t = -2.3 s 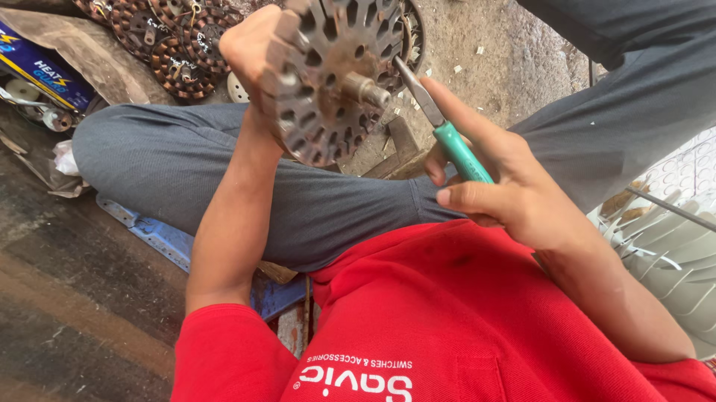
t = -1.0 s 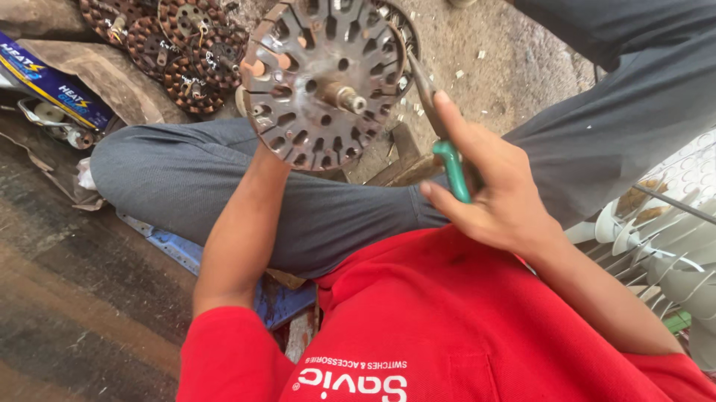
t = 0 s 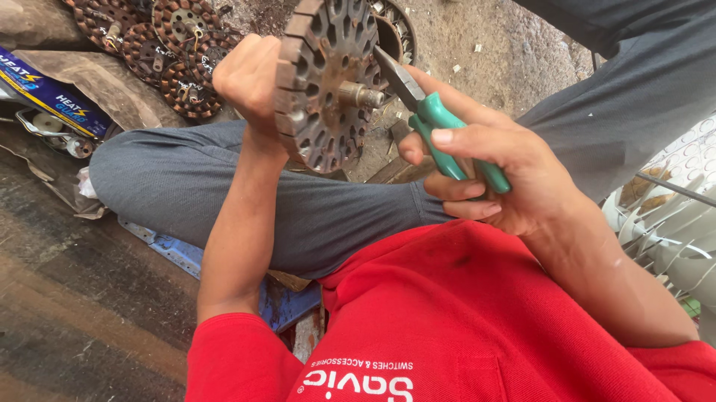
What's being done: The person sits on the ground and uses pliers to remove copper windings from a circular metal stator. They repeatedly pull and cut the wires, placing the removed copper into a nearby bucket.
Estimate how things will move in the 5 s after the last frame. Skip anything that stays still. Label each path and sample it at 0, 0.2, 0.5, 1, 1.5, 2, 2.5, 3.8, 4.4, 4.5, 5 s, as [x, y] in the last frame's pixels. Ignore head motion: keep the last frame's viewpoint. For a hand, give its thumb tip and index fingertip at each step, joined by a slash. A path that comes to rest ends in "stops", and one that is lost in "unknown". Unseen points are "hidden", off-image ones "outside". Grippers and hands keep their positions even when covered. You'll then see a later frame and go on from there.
green-handled long-nose pliers: [423, 107] [418, 104] [400, 100] [440, 114] [416, 118] [444, 110] [528, 116] [430, 146] [486, 93] [509, 91] [403, 121]
bare slotted metal stator with shaft: [329, 87] [331, 86] [335, 74] [310, 73] [324, 83] [341, 113] [305, 79] [327, 95] [311, 74] [296, 72] [299, 82]
left hand: [314, 60]/[282, 80] [318, 60]/[284, 83] [329, 56]/[297, 75] [332, 61]/[311, 70] [321, 53]/[295, 71] [333, 65]/[296, 82] [319, 61]/[288, 80] [314, 61]/[280, 77] [302, 48]/[273, 64] [285, 43]/[257, 66] [301, 65]/[266, 84]
right hand: [447, 145]/[402, 71] [434, 144]/[402, 63] [382, 164]/[408, 59] [434, 186]/[439, 67] [424, 158]/[412, 70] [493, 91]/[443, 113] [490, 175]/[553, 48] [429, 204]/[422, 102] [479, 97]/[485, 50] [509, 93]/[506, 46] [409, 174]/[388, 89]

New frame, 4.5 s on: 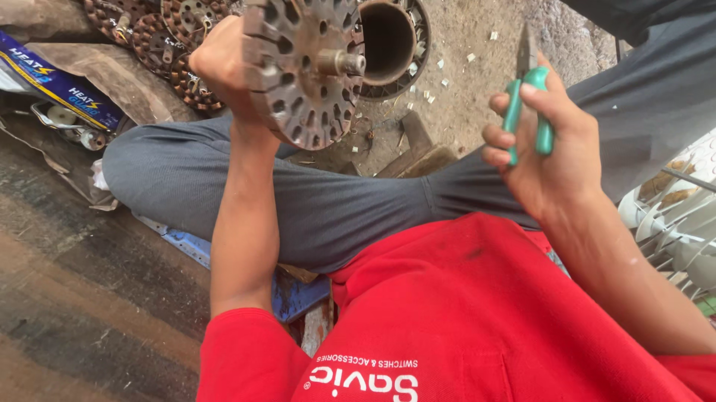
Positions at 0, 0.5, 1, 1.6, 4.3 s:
green-handled long-nose pliers: [527, 83] [415, 114] [417, 104] [495, 102] [439, 66]
bare slotted metal stator with shaft: [305, 64] [308, 74] [313, 82] [291, 50] outside
left hand: [294, 34]/[266, 58] [311, 57]/[276, 76] [293, 39]/[260, 67] [267, 17]/[243, 51] outside
right hand: [527, 85]/[524, 34] [420, 169]/[400, 81] [433, 155]/[397, 69] [496, 145]/[487, 69] [449, 112]/[422, 43]

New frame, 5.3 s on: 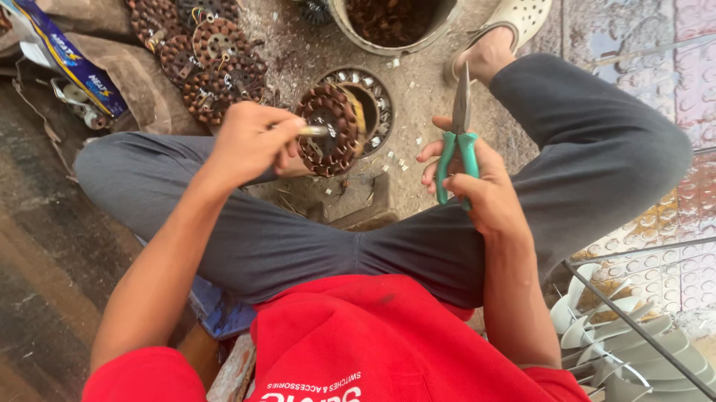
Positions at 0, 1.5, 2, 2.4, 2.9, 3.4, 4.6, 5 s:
green-handled long-nose pliers: [460, 134] [425, 171] [421, 170] [424, 166] [417, 168] [416, 157] [438, 157] [437, 153]
copper-wound stator with shaft: [328, 130] [368, 115] [373, 120] [372, 121] [371, 121] [381, 116] [387, 112] [387, 112]
left hand: [296, 124]/[303, 136] [377, 58]/[364, 57] [392, 66]/[375, 61] unknown
right hand: [451, 188]/[437, 122] [436, 189]/[425, 161] [417, 175]/[426, 165] [425, 180]/[430, 162] [423, 174]/[427, 165] [411, 157]/[406, 142] [446, 178]/[451, 163] [451, 176]/[445, 149]

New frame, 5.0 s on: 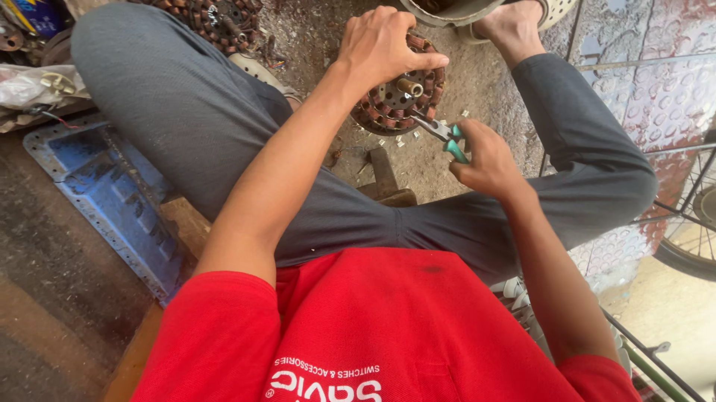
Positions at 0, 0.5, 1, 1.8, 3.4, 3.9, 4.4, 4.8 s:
green-handled long-nose pliers: [446, 135] [450, 133] [438, 121] [423, 102] [459, 137] [448, 143] [498, 121] [471, 42]
copper-wound stator with shaft: [401, 85] [401, 84] [396, 75] [382, 58] hidden hidden hidden [391, 83]
small copper coil: hidden hidden hidden hidden [421, 112] [419, 110] [494, 78] hidden
left hand: [443, 65]/[403, 35] [444, 50]/[408, 21] [384, 44]/[343, 1] [341, 46]/[307, 22] unknown
right hand: [457, 160]/[456, 132] [462, 158]/[459, 131] [458, 143]/[456, 125] [434, 129]/[435, 106] [469, 155]/[436, 134] [460, 163]/[446, 130] [494, 164]/[465, 114] [464, 60]/[458, 23]

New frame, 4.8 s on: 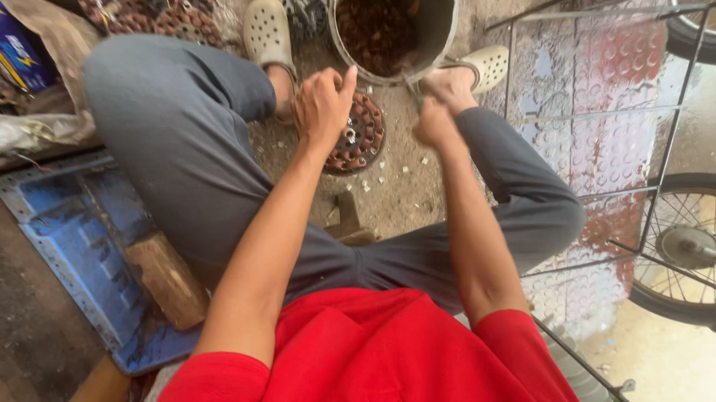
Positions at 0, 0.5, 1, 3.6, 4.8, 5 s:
green-handled long-nose pliers: [418, 98] [428, 164] [420, 159] [433, 130] [402, 204] [401, 203]
left hand: [356, 66]/[339, 82] [358, 65]/[340, 84] [359, 68]/[342, 83] [363, 79]/[342, 78] stops
right hand: [413, 113]/[407, 83] [431, 180]/[420, 165] [435, 175]/[423, 158] [430, 175]/[404, 118] [407, 219]/[394, 221] [406, 218]/[392, 220]

